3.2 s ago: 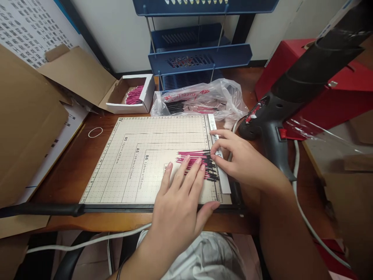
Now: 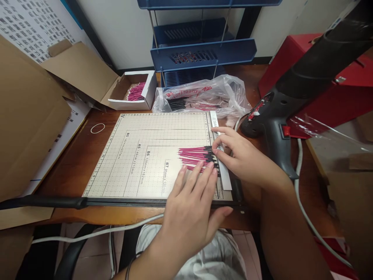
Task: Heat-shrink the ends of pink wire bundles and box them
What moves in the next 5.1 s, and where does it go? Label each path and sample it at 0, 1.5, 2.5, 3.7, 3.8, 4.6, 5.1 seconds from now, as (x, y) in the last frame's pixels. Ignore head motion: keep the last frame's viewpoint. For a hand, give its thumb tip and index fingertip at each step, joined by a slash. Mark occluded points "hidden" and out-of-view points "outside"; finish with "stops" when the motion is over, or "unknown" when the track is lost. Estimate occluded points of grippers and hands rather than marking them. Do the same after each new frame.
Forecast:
bunch of pink wires with black sleeves: (198, 158) (200, 159) (201, 160) (204, 163) stops
left hand: (228, 204)/(217, 171) (231, 179)/(209, 149) (227, 182)/(209, 152) (213, 177)/(207, 152) (213, 178)/(207, 153) (212, 177)/(209, 152) (203, 154)/(203, 150)
right hand: (217, 149)/(214, 153) (222, 141)/(216, 142) (215, 144)/(212, 147) (218, 144)/(213, 146) stops

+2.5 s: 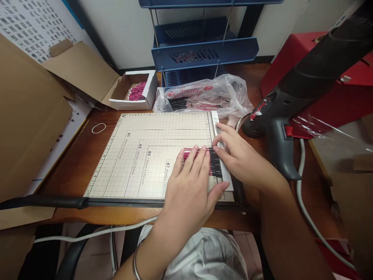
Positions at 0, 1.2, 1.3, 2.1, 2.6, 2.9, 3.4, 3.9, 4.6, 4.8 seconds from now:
single pink wire with black sleeve: hidden hidden hidden hidden hidden (210, 147) (205, 147) (204, 155) (203, 153) (203, 152)
left hand: (228, 183)/(210, 153) (214, 178)/(208, 153) (214, 179)/(209, 153) (213, 178)/(210, 153) (204, 155)/(204, 151) (205, 149)/(203, 153) (204, 148)/(203, 152) (208, 157)/(208, 165) (204, 157)/(206, 160) (203, 156)/(206, 160)
right hand: (216, 145)/(213, 148) (219, 144)/(214, 146) (219, 144)/(214, 146) (219, 146)/(213, 147) (219, 145)/(215, 147) (221, 146)/(216, 149) (213, 148)/(211, 152) (211, 158)/(211, 159) stops

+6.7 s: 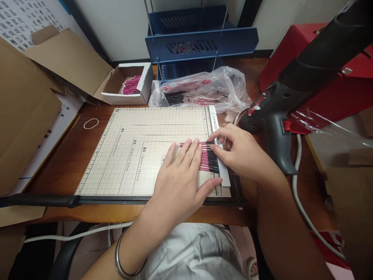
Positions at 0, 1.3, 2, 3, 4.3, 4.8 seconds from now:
left hand: (221, 179)/(202, 146) (241, 200)/(212, 161) (210, 173)/(214, 161) (205, 170)/(206, 146) (203, 157)/(193, 129) (203, 156)/(194, 129)

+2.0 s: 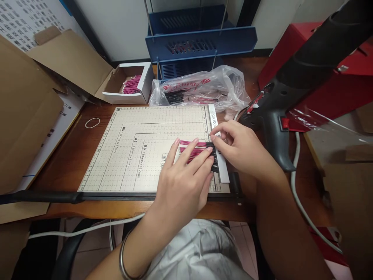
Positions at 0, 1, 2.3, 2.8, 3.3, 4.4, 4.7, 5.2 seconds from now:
bunch of pink wires with black sleeves: (198, 153) (201, 155) (201, 153) (201, 153) (201, 153) (206, 157) (208, 164) (203, 163)
left hand: (209, 170)/(213, 158) (205, 167)/(206, 143) (202, 155)/(193, 128) (203, 153)/(194, 127) (203, 154)/(194, 127) (204, 155)/(201, 160) (201, 154)/(200, 159) (197, 145)/(195, 152)
right hand: (213, 137)/(210, 139) (212, 137)/(210, 139) (211, 136)/(210, 138) (211, 136)/(210, 138) (210, 137)/(209, 138) (211, 136)/(210, 138) (212, 135)/(211, 137) (208, 144)/(205, 141)

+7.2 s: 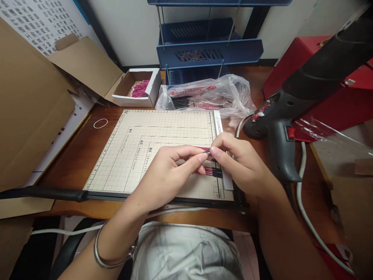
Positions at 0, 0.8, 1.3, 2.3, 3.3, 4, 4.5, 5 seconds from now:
bunch of pink wires with black sleeves: (208, 169) (208, 169) (203, 159) stops
single pink wire with black sleeve: (205, 154) (203, 164) hidden hidden hidden hidden hidden hidden
left hand: (210, 156)/(208, 173) (209, 166)/(210, 171) (210, 178)/(211, 179) (228, 211)/(217, 182) (224, 211)/(217, 179) (231, 195)/(216, 163) (236, 197)/(216, 162) (235, 207)/(219, 170)
right hand: (211, 150)/(215, 161) (221, 135)/(223, 153) (219, 133)/(222, 145) (216, 136)/(219, 146) (215, 136)/(219, 147) (217, 136)/(220, 146) (215, 136)/(219, 146) (213, 137)/(218, 147)

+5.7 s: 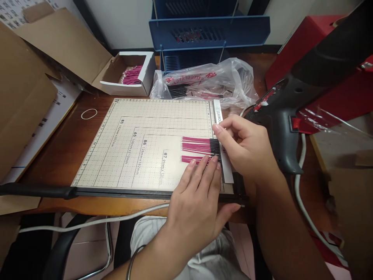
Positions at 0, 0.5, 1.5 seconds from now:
left hand: (239, 203)/(220, 167) (243, 204)/(217, 162) (235, 166)/(214, 137)
right hand: (214, 127)/(219, 139) (233, 112)/(225, 129) (227, 126)/(223, 128)

